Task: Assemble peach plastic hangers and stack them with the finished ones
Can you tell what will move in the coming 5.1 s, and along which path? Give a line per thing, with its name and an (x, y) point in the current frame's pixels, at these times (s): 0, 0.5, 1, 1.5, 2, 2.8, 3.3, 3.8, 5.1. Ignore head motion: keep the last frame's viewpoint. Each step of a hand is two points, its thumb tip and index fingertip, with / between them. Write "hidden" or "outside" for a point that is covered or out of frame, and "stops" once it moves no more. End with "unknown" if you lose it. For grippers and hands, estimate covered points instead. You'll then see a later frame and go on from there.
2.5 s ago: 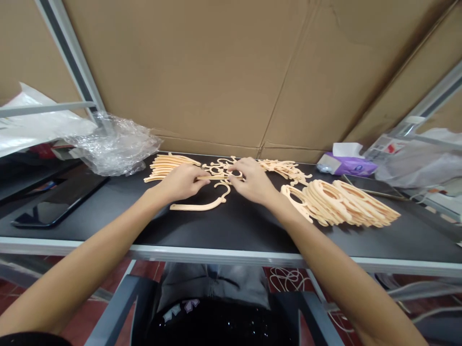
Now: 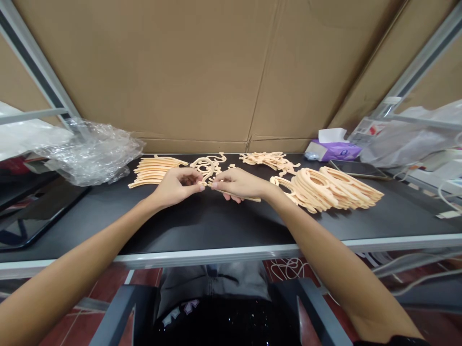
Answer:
peach hanger hook with one arm: (193, 183) (194, 185) (193, 188) (194, 185) (194, 187) (195, 187) (194, 186) (193, 191) (193, 196)
left hand: (206, 187)/(203, 185) (206, 191)/(204, 187) (205, 195)/(202, 193) (206, 190)/(203, 185) (206, 191)/(203, 191) (205, 190)/(205, 188) (205, 190)/(207, 189) (204, 195)/(207, 194) (206, 189)/(205, 187)
right hand: (212, 187)/(218, 195) (212, 191)/(218, 198) (213, 194)/(221, 203) (214, 190)/(222, 200) (214, 193)/(227, 203) (214, 192)/(222, 202) (213, 193)/(224, 203) (211, 196)/(226, 206) (210, 189)/(219, 197)

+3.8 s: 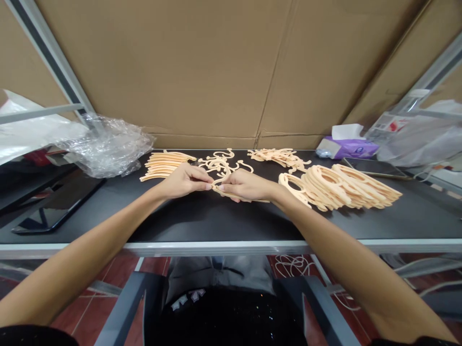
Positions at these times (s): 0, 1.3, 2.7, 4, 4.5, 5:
peach hanger hook with one arm: (202, 185) (202, 189) (203, 191) (197, 193) stops
left hand: (213, 188)/(215, 188) (214, 183)/(214, 181) (212, 187)/(209, 191) (199, 250)/(195, 212) stops
right hand: (219, 190)/(235, 200) (219, 183)/(227, 191) (223, 189)/(228, 192) (234, 254)/(233, 210) (234, 253)/(233, 210) (240, 260)/(235, 213)

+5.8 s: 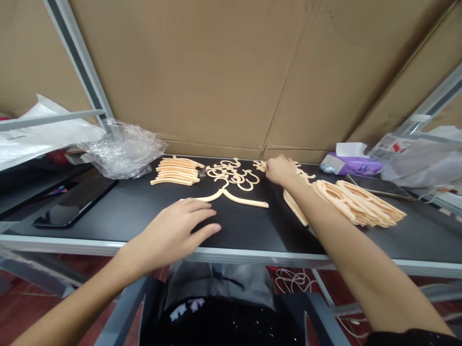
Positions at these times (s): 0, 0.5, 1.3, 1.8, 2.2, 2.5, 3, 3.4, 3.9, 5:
peach hanger hook with one arm: (206, 199) (207, 198) (189, 187) (182, 191) (181, 190) (181, 191) (181, 190) (182, 191) (180, 196) (182, 192)
curved peach hanger arm: (244, 201) (245, 203) (223, 197) (219, 197) stops
left hand: (217, 226)/(216, 214) (254, 203)/(249, 207) (231, 199)/(236, 202) (231, 198)/(234, 201) (230, 198)/(234, 201) (231, 198)/(234, 200) (234, 198)/(234, 201) (234, 198)/(235, 202) (232, 197)/(235, 202) (231, 199)/(234, 201)
right hand: (270, 169)/(269, 169) (271, 168)/(270, 168) (250, 176)/(252, 184) (247, 179)/(243, 182) (245, 192)/(242, 192) (246, 192)/(246, 200) (246, 196)/(251, 203) (245, 197)/(253, 205) (246, 196)/(245, 201) (246, 199)/(251, 206)

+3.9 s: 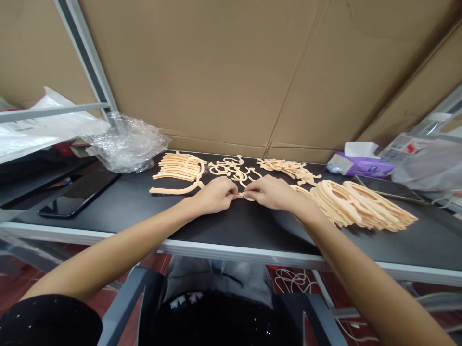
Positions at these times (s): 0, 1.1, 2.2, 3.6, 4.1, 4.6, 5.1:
peach hanger hook with one arm: (180, 191) (183, 187) (187, 191) (190, 196) (186, 196) (186, 196) (191, 196)
curved peach hanger arm: (220, 193) (221, 193) (225, 194) (230, 203) stops
notched peach hanger end piece: (257, 197) (256, 198) (263, 195) (271, 207) (272, 206) (272, 206) (276, 204)
notched peach hanger end piece: hidden hidden hidden (270, 149) (238, 162) (230, 163) (212, 156)
left hand: (233, 194)/(236, 199) (232, 196)/(235, 198) (240, 195)/(243, 198) (250, 208)/(250, 207) (230, 166)/(229, 161) (228, 162)/(230, 165) (216, 154)/(213, 162)
right hand: (247, 193)/(246, 199) (247, 196)/(252, 204) (260, 170)/(258, 180) (268, 146)/(266, 149) (240, 156)/(241, 158) (227, 162)/(230, 171) (210, 192)/(207, 184)

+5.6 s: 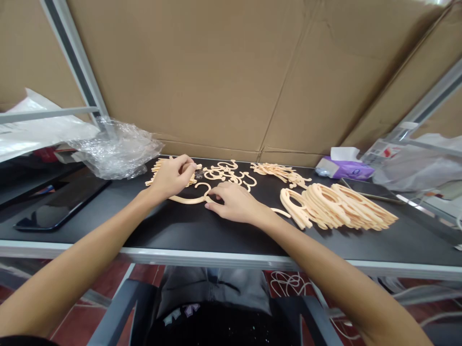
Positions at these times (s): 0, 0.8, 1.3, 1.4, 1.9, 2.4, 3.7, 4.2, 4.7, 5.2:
peach hanger hook with one arm: (191, 201) (191, 197) (214, 196) (212, 196) (215, 198) (218, 196) (226, 189) stops
curved peach hanger arm: (229, 209) (236, 192) (254, 192) (252, 191) (253, 193) (254, 191) (263, 189) (265, 188) (266, 188) (268, 187)
notched peach hanger end piece: (273, 210) (281, 185) (291, 186) (287, 187) (286, 189) (286, 187) (295, 186) (296, 185) stops
notched peach hanger end piece: (193, 168) (188, 163) (193, 167) (193, 167) (196, 172) (197, 175) (195, 185) (195, 189) stops
left hand: (193, 165)/(191, 170) (189, 160)/(187, 166) (192, 165)/(190, 169) (193, 166)/(192, 170) (197, 171)/(195, 176) (203, 178)/(198, 182) (201, 186)/(201, 191) (201, 190)/(201, 196) stops
right hand: (207, 205)/(208, 199) (217, 191)/(219, 194) (235, 187)/(234, 186) (227, 187)/(223, 182) (203, 202)/(201, 198) (200, 201)/(199, 202) (214, 190)/(212, 193) stops

